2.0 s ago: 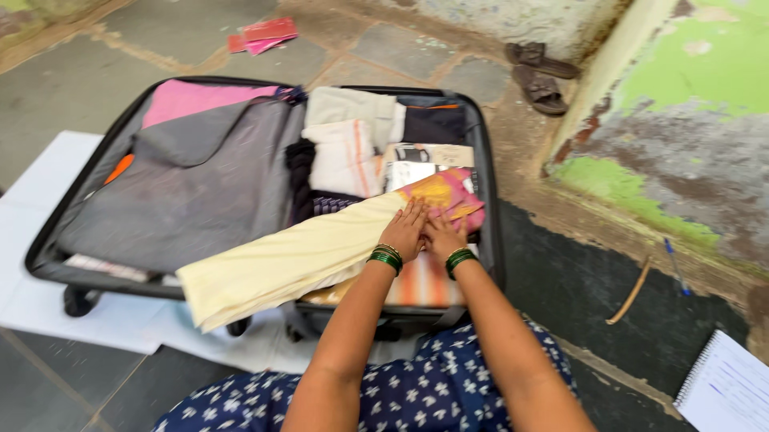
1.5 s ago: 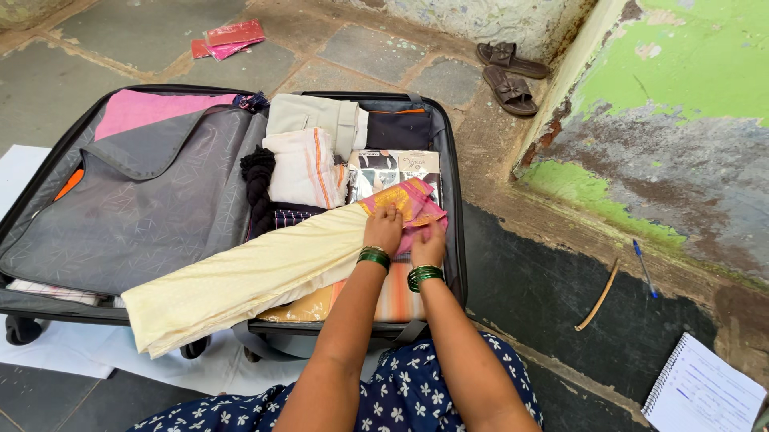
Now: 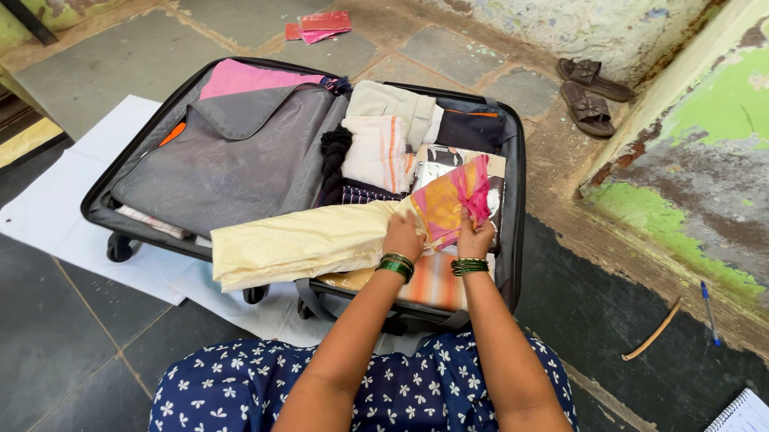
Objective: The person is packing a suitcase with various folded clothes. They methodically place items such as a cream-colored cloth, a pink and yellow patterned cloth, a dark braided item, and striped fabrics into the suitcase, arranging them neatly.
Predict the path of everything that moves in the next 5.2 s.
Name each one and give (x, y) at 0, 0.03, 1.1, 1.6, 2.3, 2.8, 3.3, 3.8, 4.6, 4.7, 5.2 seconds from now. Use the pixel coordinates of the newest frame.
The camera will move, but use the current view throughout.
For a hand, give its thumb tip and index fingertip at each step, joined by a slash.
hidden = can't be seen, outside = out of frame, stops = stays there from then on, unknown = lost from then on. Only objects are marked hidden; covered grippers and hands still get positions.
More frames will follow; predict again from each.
cream cloth with pink and gold border: (361, 235) (359, 236) (312, 241) (306, 236) (295, 238) (302, 244) (300, 242) (306, 240) (310, 237) (311, 236) (292, 221)
left hand: (426, 232)/(410, 205) (424, 236)/(409, 214) (325, 204)/(357, 199) (312, 229)/(304, 226) (292, 220)/(246, 200) (295, 227)/(286, 236) (307, 233)/(291, 209) (308, 233)/(288, 207) (308, 229)/(288, 204) (308, 228)/(288, 205) (286, 225)/(272, 205)
right hand: (464, 209)/(464, 213) (464, 210)/(464, 214) (341, 253)/(326, 229) (300, 279)/(295, 248) (315, 245)/(316, 217) (312, 239)/(312, 216) (313, 241)/(309, 218) (371, 228)/(374, 228) (390, 222)/(382, 221) (378, 230)/(370, 226) (307, 229)/(321, 212)

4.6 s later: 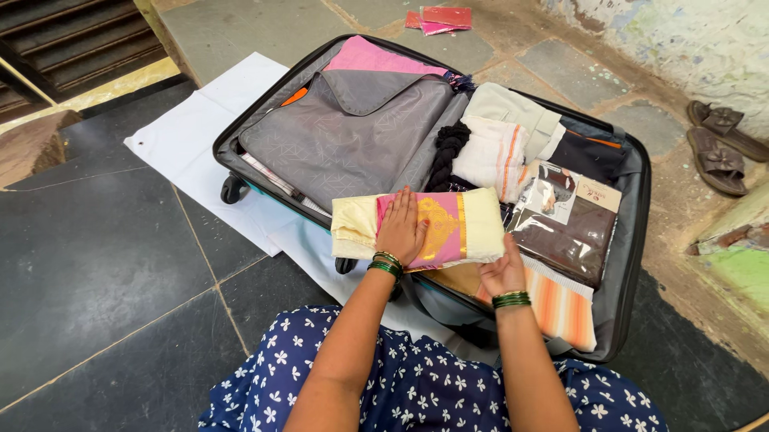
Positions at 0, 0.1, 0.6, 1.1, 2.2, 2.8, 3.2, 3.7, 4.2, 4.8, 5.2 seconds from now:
cream cloth with pink and gold border: (423, 227) (425, 226) (414, 208) (348, 179) (325, 198) (342, 195) (414, 203) (506, 244) (510, 255) (523, 252) (514, 251)
left hand: (426, 219)/(412, 191) (426, 219)/(412, 191) (406, 210)/(396, 187) (347, 196)/(365, 195) (351, 232)/(352, 189) (369, 208)/(370, 193) (449, 249)/(454, 234) (516, 242)/(511, 205) (514, 258)/(514, 221) (535, 259)/(524, 217) (519, 256)/(513, 220)
right hand: (507, 234)/(495, 230) (495, 239)/(483, 232) (431, 220)/(447, 207) (352, 233)/(356, 193) (401, 226)/(396, 216) (402, 194)/(381, 203) (466, 221)/(464, 215) (546, 270)/(544, 251) (546, 242)/(528, 250) (553, 249)/(551, 247) (513, 246)/(517, 228)

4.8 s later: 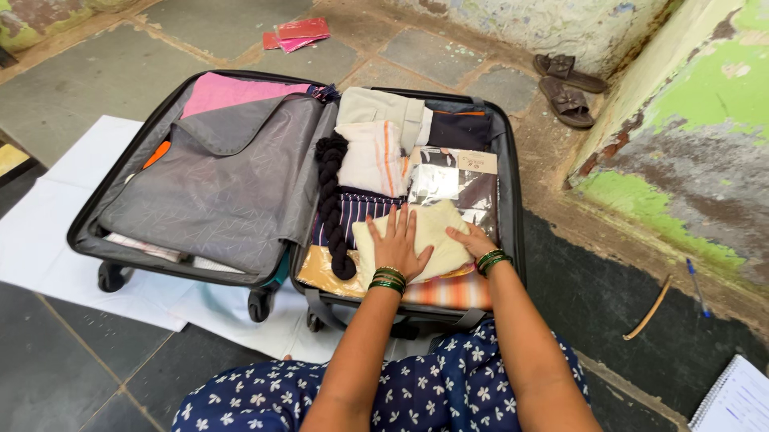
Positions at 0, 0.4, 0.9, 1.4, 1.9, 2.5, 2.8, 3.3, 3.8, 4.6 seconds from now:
cream cloth with pink and gold border: (421, 241) (412, 244) (410, 244) (411, 246) (417, 246) (415, 249) (410, 247) (409, 246) (412, 238) (437, 212)
left hand: (428, 246)/(407, 211) (417, 247)/(401, 215) (420, 249)/(402, 219) (413, 246)/(408, 221) (417, 247)/(409, 221) (415, 249)/(400, 221) (411, 248)/(382, 221) (397, 241)/(371, 216) (392, 238)/(343, 234) (420, 237)/(359, 224)
right hand: (446, 229)/(446, 226) (409, 240)/(408, 221) (422, 233)/(426, 214) (414, 244)/(411, 220) (438, 234)/(454, 214) (429, 232)/(444, 214) (422, 241)/(431, 223) (419, 231)/(448, 214) (453, 229)/(444, 230) (455, 214)/(459, 207)

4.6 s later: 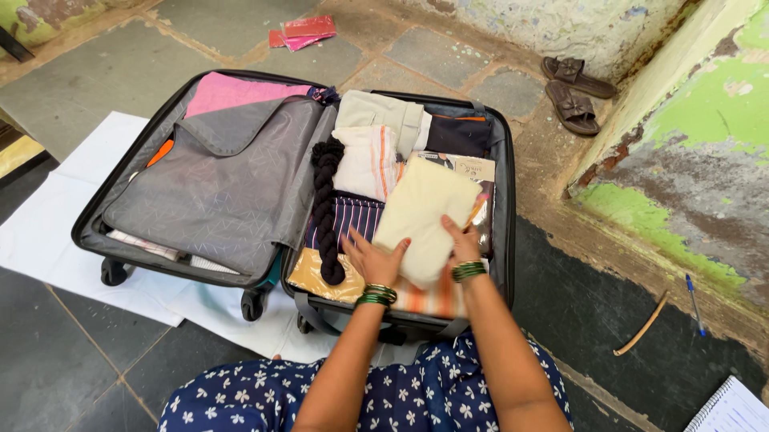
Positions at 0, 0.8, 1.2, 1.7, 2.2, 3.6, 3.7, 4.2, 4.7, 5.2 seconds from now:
cream cloth with pink and gold border: (427, 216) (436, 200) (438, 197) (434, 188) (431, 183) (427, 182) (428, 183) (429, 181) (452, 175) (448, 168)
left hand: (408, 241)/(348, 226) (421, 190)/(422, 191) (428, 183)/(415, 182) (432, 199)/(423, 169) (430, 200)/(421, 168) (425, 206)/(418, 178) (424, 210)/(418, 182) (417, 234)/(411, 181) (415, 192)/(426, 169) (418, 193)/(415, 171)
right hand: (445, 218)/(450, 211) (455, 209)/(453, 207) (444, 206)/(456, 200) (435, 180)/(442, 158) (429, 176)/(434, 159) (424, 189)/(430, 170) (423, 197)/(429, 179) (434, 205)/(460, 184) (440, 201)/(446, 212) (423, 202)/(418, 207)

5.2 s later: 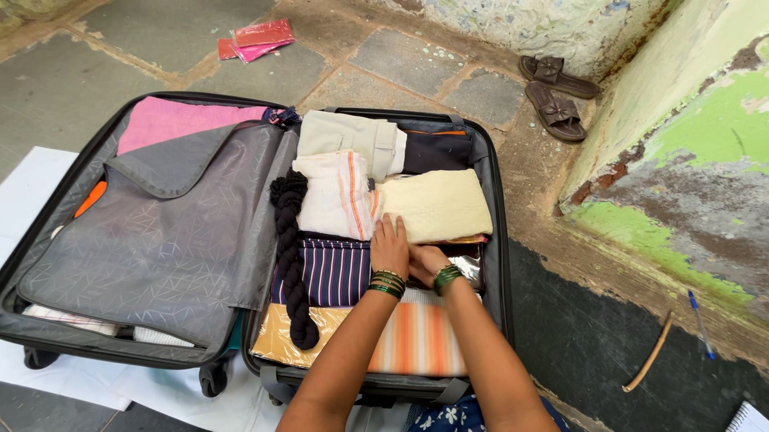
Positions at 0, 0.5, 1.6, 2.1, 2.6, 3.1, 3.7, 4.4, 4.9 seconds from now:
cream cloth with pink and gold border: (433, 206) (433, 202) (436, 166) (438, 159) stops
left hand: (401, 237)/(397, 212) (410, 222)/(412, 199) (414, 187)/(421, 160) (428, 191)/(428, 156) (428, 186)/(427, 151) (426, 186)/(424, 149) (434, 178)/(422, 149) (427, 182)/(420, 151) (413, 206)/(413, 178)
right hand: (407, 244)/(402, 249) (442, 244)/(450, 198) (443, 206)/(454, 160) (441, 191)/(439, 160) (443, 183)/(438, 155) (470, 178)/(442, 156) (440, 176)/(448, 150) (432, 187)/(442, 157) (428, 206)/(434, 180)

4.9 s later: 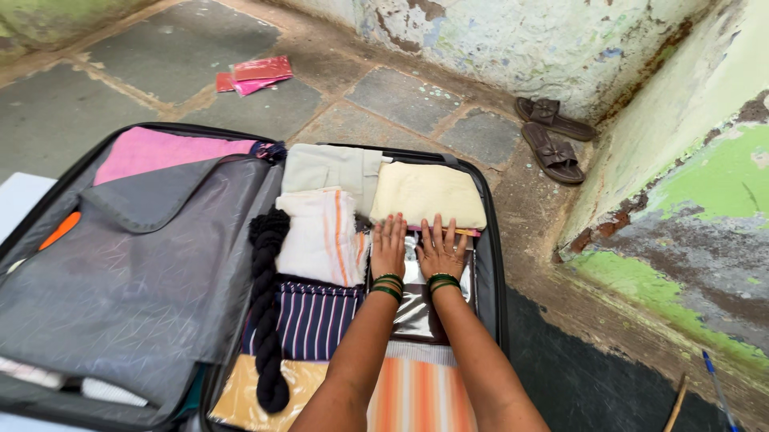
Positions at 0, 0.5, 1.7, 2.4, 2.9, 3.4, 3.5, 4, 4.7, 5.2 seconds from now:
black braided yarn: (264, 305) (264, 305) (279, 287) (334, 290) (428, 286) (405, 316) (401, 315) (431, 273) (442, 275) (380, 290)
left hand: (402, 248)/(403, 219) (393, 293)/(388, 272) (248, 355)/(233, 327) (301, 377)/(303, 334) (395, 363)/(379, 322) (359, 361)/(369, 327) (344, 356)/(359, 322) (405, 348)/(395, 320) (381, 326)/(350, 295) (392, 341)/(385, 316)
right hand: (418, 248)/(425, 221) (423, 283)/(433, 263) (263, 343)/(286, 306) (322, 342)/(339, 306) (397, 325)/(420, 299) (437, 335)/(450, 283) (432, 338)/(440, 296) (442, 312)/(436, 314) (450, 308)/(457, 305) (394, 327)/(392, 304)

